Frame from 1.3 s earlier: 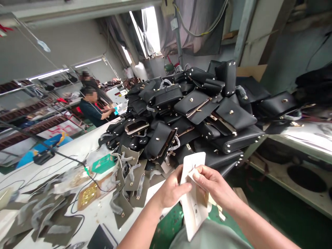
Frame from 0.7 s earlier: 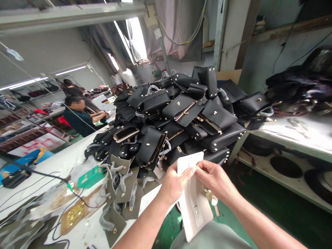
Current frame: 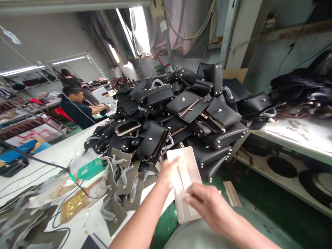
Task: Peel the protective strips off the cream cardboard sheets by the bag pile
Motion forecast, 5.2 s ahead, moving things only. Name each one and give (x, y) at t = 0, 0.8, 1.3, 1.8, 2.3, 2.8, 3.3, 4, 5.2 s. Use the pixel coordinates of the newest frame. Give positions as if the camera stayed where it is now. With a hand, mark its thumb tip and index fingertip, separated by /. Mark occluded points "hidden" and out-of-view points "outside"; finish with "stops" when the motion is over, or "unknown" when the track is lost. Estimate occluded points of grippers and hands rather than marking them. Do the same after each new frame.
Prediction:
cream-backed bag flap panel: (185, 184) (184, 191) (178, 167) (193, 160) (221, 164) outside outside hidden hidden
cream-backed bag flap panel: (125, 180) (125, 180) (125, 180) (125, 180) (125, 180) (125, 180) (125, 180) (125, 180) (121, 186)
white tape strip with tan backing: (206, 188) (194, 188) (200, 190) (208, 194) (246, 202) (292, 212) outside (227, 186) hidden
left hand: (183, 156)/(184, 156) (177, 187)/(183, 181) (181, 178)/(186, 178) (204, 184)/(201, 175) (230, 189)/(224, 182) outside outside (229, 179)/(227, 180) (128, 178)/(129, 170)
right hand: (185, 200)/(192, 208) (192, 187)/(200, 198) (199, 186)/(207, 198) (201, 187)/(211, 201) (230, 195)/(238, 207) unknown

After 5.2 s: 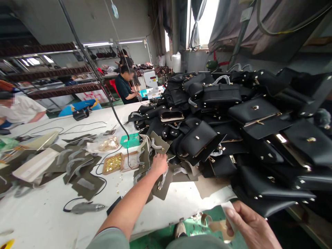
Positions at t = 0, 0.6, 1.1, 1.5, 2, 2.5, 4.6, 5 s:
cream-backed bag flap panel: (159, 168) (239, 231) outside outside (290, 238) (269, 247) hidden hidden
white tape strip with tan backing: hidden (255, 213) outside outside outside (266, 235) hidden hidden
left hand: (167, 164)/(167, 156) (220, 209)/(221, 189) (294, 233)/(290, 202) (324, 226)/(305, 209) (254, 181)/(243, 173) (248, 212)/(240, 199) outside unknown

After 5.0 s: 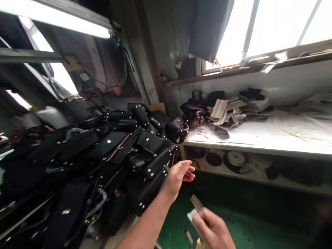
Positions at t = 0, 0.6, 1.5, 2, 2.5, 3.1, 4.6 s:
white tape strip with tan backing: (193, 219) outside hidden hidden outside outside outside
left hand: (189, 163)/(193, 163) outside/(122, 248) outside outside unknown
right hand: (193, 210)/(200, 229) outside unknown

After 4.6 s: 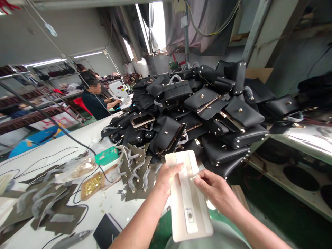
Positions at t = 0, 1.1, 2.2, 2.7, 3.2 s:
cream-backed bag flap panel: (188, 196) (186, 159) (235, 149) outside hidden
white tape strip with tan backing: (196, 178) (197, 187) hidden hidden outside
left hand: (185, 164)/(185, 159) (188, 176)/(194, 172) (241, 176)/(231, 173) outside outside
right hand: (196, 176)/(199, 185) (197, 185)/(204, 195) (239, 181)/(241, 194) unknown

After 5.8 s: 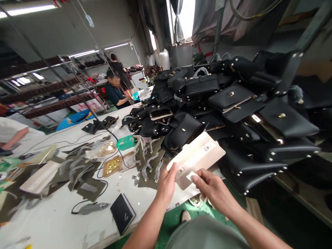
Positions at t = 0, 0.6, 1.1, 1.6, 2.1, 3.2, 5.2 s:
cream-backed bag flap panel: (196, 160) (301, 182) (263, 181) (286, 212) outside outside hidden
white tape strip with tan backing: (192, 178) (231, 207) (259, 218) (264, 215) (241, 195) hidden hidden
right hand: (193, 176)/(197, 187) (231, 182)/(237, 196) (233, 221)/(237, 235) (257, 188)/(249, 195) (244, 198)/(246, 208) (245, 188)/(254, 204) unknown

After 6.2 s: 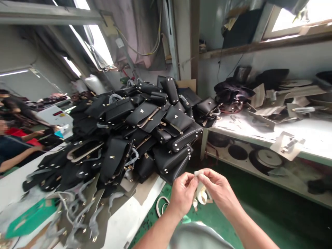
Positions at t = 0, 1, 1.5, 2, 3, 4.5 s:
cream-backed bag flap panel: hidden outside (42, 232) (33, 245) outside outside
white tape strip with tan backing: (201, 188) hidden hidden hidden (108, 211) (107, 218)
left hand: (198, 177)/(199, 184) (87, 217)/(91, 213) (64, 223)/(55, 224) (41, 240)/(50, 231) (91, 233)/(109, 204) (91, 200)/(102, 194)

